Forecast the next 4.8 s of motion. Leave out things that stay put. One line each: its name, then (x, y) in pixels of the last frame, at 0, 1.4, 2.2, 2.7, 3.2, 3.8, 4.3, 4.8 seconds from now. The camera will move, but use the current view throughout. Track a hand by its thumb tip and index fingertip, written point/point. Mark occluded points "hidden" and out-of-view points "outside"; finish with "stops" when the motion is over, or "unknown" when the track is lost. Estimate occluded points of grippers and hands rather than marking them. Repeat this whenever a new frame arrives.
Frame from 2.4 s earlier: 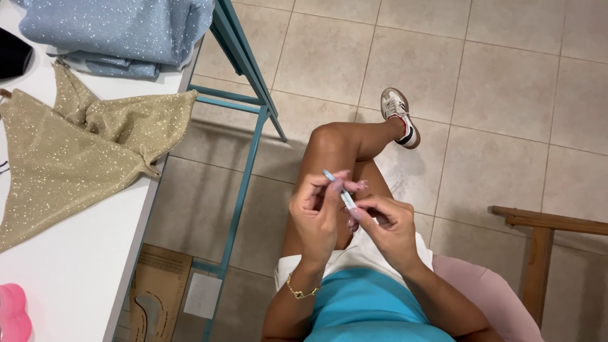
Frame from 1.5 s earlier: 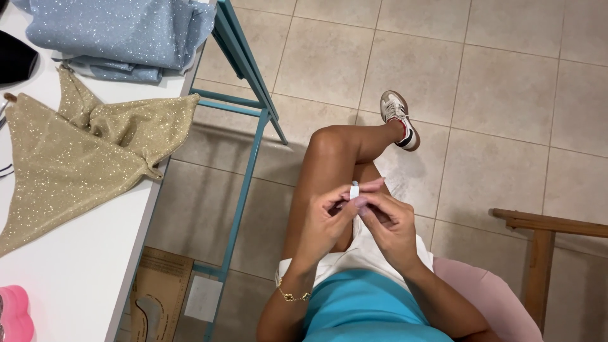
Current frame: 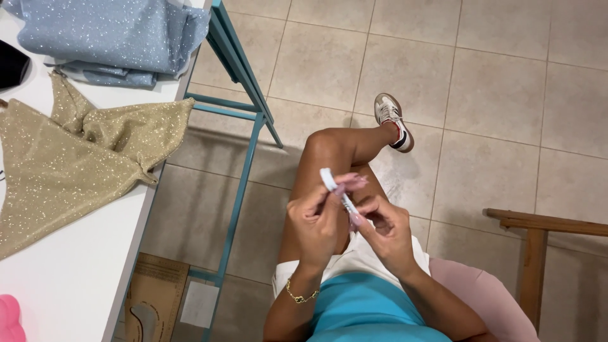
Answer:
thin light blue fabric strap: (342, 197) (333, 188) (352, 196) (361, 184) (387, 190) (396, 189) (388, 188) (360, 180)
left hand: (344, 186)/(355, 175) (316, 165)/(334, 161) (349, 178)/(369, 177) (355, 167)/(374, 165) (390, 164)/(410, 165) (388, 152)/(409, 151) (391, 165)/(412, 165) (328, 139)/(343, 133)
right hand: (351, 216)/(354, 219) (354, 210)/(349, 211) (362, 210)/(358, 218) (371, 209)/(361, 208) (394, 210)/(386, 219) (406, 217)/(397, 222) (384, 205)/(383, 210) (398, 222)/(395, 224)

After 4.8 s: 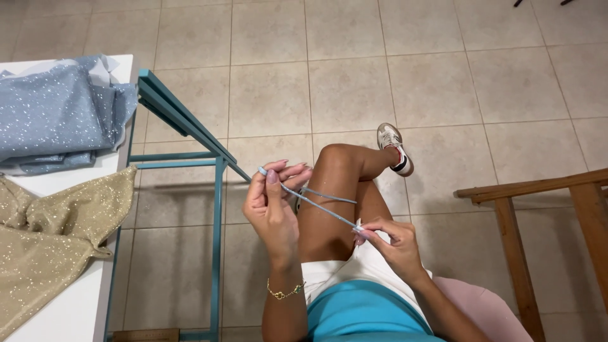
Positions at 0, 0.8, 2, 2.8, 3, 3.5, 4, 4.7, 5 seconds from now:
thin light blue fabric strap: (312, 202) (336, 203) (335, 205) (333, 202) (321, 205) (326, 201) (336, 211) (338, 206) (318, 204)
left hand: (270, 174)/(283, 165) (331, 188)/(341, 185) (327, 186)/(337, 182) (337, 193)/(348, 188) (313, 187)/(322, 176) (322, 198)/(325, 173) (328, 198)/(335, 200) (335, 195)/(341, 191) (300, 187)/(306, 178)
right hand: (358, 231)/(356, 233) (346, 216)/(343, 225) (349, 223)/(346, 233) (338, 219)/(333, 222) (334, 223)/(328, 233) (349, 226)/(338, 227) (350, 226)/(348, 237) (342, 223)/(338, 226) (345, 230)/(339, 239)

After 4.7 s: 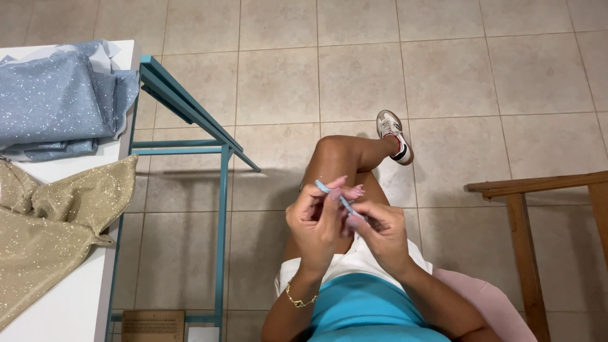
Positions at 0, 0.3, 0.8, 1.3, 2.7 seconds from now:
thin light blue fabric strap: (343, 200) (322, 198) (328, 194) (313, 187) (340, 143)
left hand: (340, 189)/(346, 186) (303, 180)/(310, 170) (320, 179)/(326, 170) (283, 165)/(291, 154) (320, 271)/(326, 279)
right hand: (347, 217)/(342, 220) (349, 224)/(343, 234) (365, 220)/(334, 202) (352, 219)/(346, 231) outside

